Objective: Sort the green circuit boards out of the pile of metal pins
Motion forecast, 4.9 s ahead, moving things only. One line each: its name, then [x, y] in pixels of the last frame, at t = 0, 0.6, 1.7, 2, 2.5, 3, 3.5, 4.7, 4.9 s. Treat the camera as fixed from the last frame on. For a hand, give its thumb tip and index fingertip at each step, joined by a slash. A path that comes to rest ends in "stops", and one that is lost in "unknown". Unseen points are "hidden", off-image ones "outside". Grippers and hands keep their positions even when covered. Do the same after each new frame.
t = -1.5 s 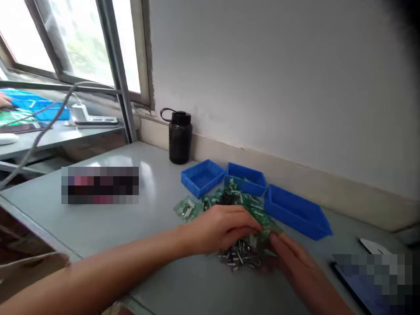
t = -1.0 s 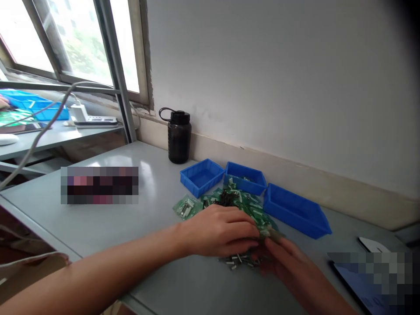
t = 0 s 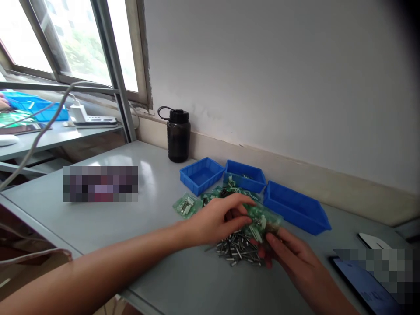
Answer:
left hand: [252, 220]/[256, 203] [258, 235]/[257, 236] [261, 237]/[252, 196] [259, 234]/[252, 225] [255, 229]/[251, 227] [251, 232]/[251, 225] [252, 231]/[255, 219] [250, 228]/[252, 224] [248, 229]/[251, 223]
right hand: [266, 232]/[257, 244] [261, 232]/[264, 239] [267, 244]/[256, 228] [262, 234]/[253, 227] [263, 233]/[259, 225] [263, 236]/[256, 229] [266, 232]/[261, 223] [267, 235]/[262, 233] [267, 235]/[262, 235]

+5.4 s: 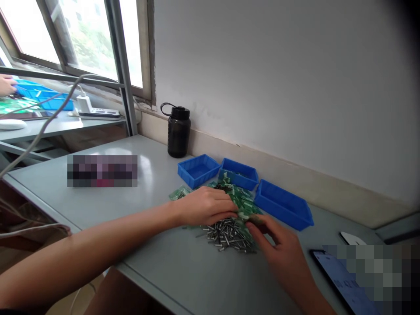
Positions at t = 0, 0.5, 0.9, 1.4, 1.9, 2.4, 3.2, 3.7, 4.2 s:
left hand: [236, 215]/[237, 213] [235, 216]/[236, 212] [234, 216]/[234, 213] [233, 213]/[234, 211] [230, 211]/[229, 210] [232, 215]/[231, 213] [234, 216]/[235, 213] stops

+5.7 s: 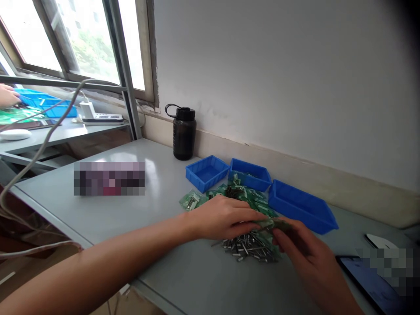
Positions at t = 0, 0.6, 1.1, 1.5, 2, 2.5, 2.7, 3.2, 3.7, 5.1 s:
green circuit board in clear bag: [269, 224] [270, 227] [269, 226] [267, 229] [269, 229] [244, 216] [246, 221] [252, 225] [251, 225] [259, 229]
left hand: [256, 227]/[267, 219] [259, 231]/[259, 225] [258, 229]/[254, 223] [253, 226]/[255, 225] [258, 230]/[258, 226] [236, 220]/[234, 224] [236, 222]/[236, 223] [241, 232]/[240, 226] [241, 230]/[234, 232] [243, 239]/[250, 227]
right hand: [277, 231]/[272, 224] [279, 235]/[273, 233] [280, 235]/[272, 227] [269, 236]/[264, 231] [274, 237]/[269, 235] [252, 224]/[246, 221] [254, 231]/[247, 224] [265, 228]/[257, 224] [260, 231]/[255, 228] [265, 235]/[256, 223]

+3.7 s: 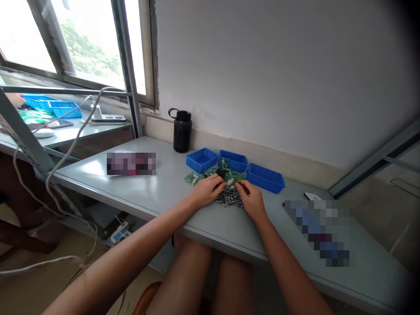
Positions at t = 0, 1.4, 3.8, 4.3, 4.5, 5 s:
green circuit board in clear bag: [231, 183] [236, 182] [242, 174] [247, 171] [247, 171] [241, 176]
left hand: [225, 184]/[222, 188] [227, 189]/[231, 184] unknown
right hand: [236, 184]/[234, 186] [237, 182]/[233, 180] [242, 180]/[237, 178] [251, 178]/[250, 177] [250, 179]/[251, 177] [245, 181]/[245, 178]

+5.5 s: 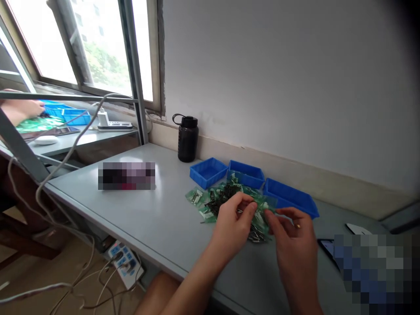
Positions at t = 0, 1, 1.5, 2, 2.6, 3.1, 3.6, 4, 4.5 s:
green circuit board in clear bag: [262, 207] [266, 213] [256, 201] [251, 218] [246, 217] hidden hidden hidden hidden
green circuit board in clear bag: [234, 179] [234, 179] [234, 179] [234, 179] [244, 173] [261, 204] [262, 210] stops
left hand: [255, 203]/[256, 209] [270, 213]/[263, 198] [249, 202]/[253, 202] [253, 214]/[262, 204] outside/[291, 275] [254, 212]/[255, 211] [252, 208]/[246, 221] [253, 209]/[249, 221] [254, 211]/[250, 222]
right hand: [268, 211]/[277, 206] [282, 219]/[279, 212] [267, 201]/[267, 201] [246, 169]/[246, 162] [250, 175]/[250, 176] [270, 213]/[271, 206] [265, 215]/[264, 210] [270, 215]/[265, 213] [267, 216]/[262, 216]

